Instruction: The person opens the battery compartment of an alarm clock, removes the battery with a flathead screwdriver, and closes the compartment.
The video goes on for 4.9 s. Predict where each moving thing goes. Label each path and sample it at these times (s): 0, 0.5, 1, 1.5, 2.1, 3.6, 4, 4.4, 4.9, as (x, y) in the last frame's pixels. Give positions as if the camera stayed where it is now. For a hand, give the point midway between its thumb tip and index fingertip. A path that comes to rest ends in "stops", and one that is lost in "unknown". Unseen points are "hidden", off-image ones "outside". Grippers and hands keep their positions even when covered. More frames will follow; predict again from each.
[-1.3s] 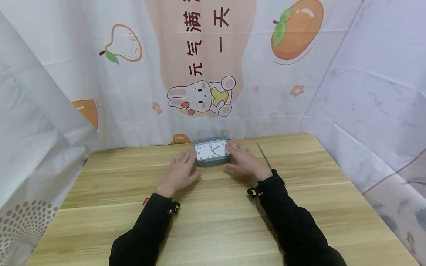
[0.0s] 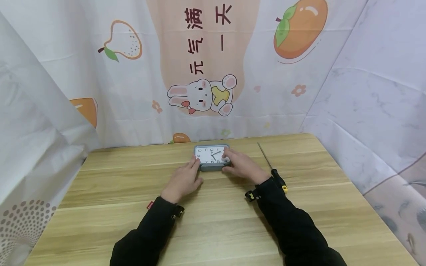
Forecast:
gray alarm clock: (212, 157) (212, 160) (213, 164) (214, 167) (215, 169) (216, 169) (214, 166) (215, 163) (216, 162)
left hand: (204, 170) (204, 172) (206, 179) (207, 181) (208, 180) (211, 179) stops
right hand: (227, 165) (225, 165) (225, 170) (228, 166) (229, 170) (231, 167) (229, 163) (227, 157) (228, 156)

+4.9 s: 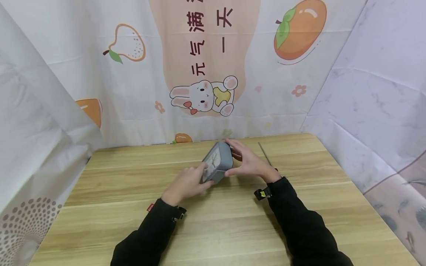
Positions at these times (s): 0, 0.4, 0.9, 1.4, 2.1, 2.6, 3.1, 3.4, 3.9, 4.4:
gray alarm clock: (218, 162) (217, 162) (217, 162) (215, 162) (214, 162) (213, 163) (214, 166) (214, 166) (212, 168) (211, 170)
left hand: (214, 177) (213, 178) (213, 177) (217, 177) (218, 178) (218, 176) (218, 175) (215, 173) (209, 173) (205, 171)
right hand: (229, 156) (228, 158) (220, 169) (223, 165) (224, 166) (224, 166) (225, 168) stops

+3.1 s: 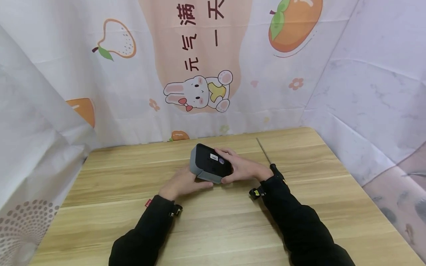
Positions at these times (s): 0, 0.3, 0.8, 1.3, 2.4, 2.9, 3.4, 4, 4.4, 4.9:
gray alarm clock: (211, 163) (211, 164) (209, 165) (208, 167) (209, 171) stops
left hand: (214, 173) (211, 171) (206, 170) (202, 169) (202, 173) (202, 176) (202, 176) (202, 176) stops
right hand: (222, 165) (221, 165) (220, 166) (220, 167) (219, 170) (219, 171) (219, 172) (219, 171) (220, 168) (212, 171)

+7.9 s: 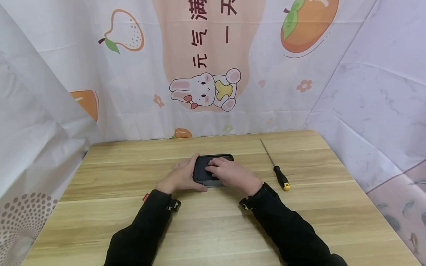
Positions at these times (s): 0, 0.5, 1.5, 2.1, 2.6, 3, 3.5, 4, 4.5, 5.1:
black battery cover: hidden hidden (215, 171) (214, 170) (214, 171) (215, 170) (239, 152) (247, 155) (248, 158) (250, 158)
right hand: (213, 174) (214, 175) (214, 170) (217, 171) (215, 172) (218, 170) (243, 152) (253, 154) (253, 158) (255, 157)

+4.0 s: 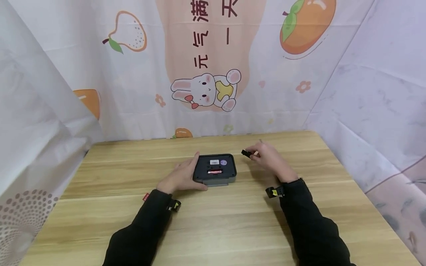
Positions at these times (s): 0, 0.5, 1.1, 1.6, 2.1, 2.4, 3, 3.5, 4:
right hand: (253, 153) (253, 158) (256, 156) (255, 160) (256, 159) (257, 160) (255, 162) (254, 162) (246, 156)

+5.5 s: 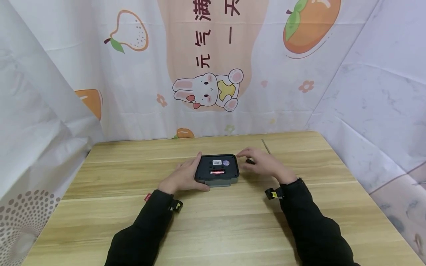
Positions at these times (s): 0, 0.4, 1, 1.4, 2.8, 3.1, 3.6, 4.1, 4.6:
black and yellow screwdriver: (276, 166) (276, 166) (278, 167) (278, 165) (264, 145) (252, 143) (259, 143) (250, 146) (245, 149)
right hand: (244, 162) (274, 161) (279, 164) (280, 165) (270, 148) (264, 145) (268, 126) (257, 129) (249, 132)

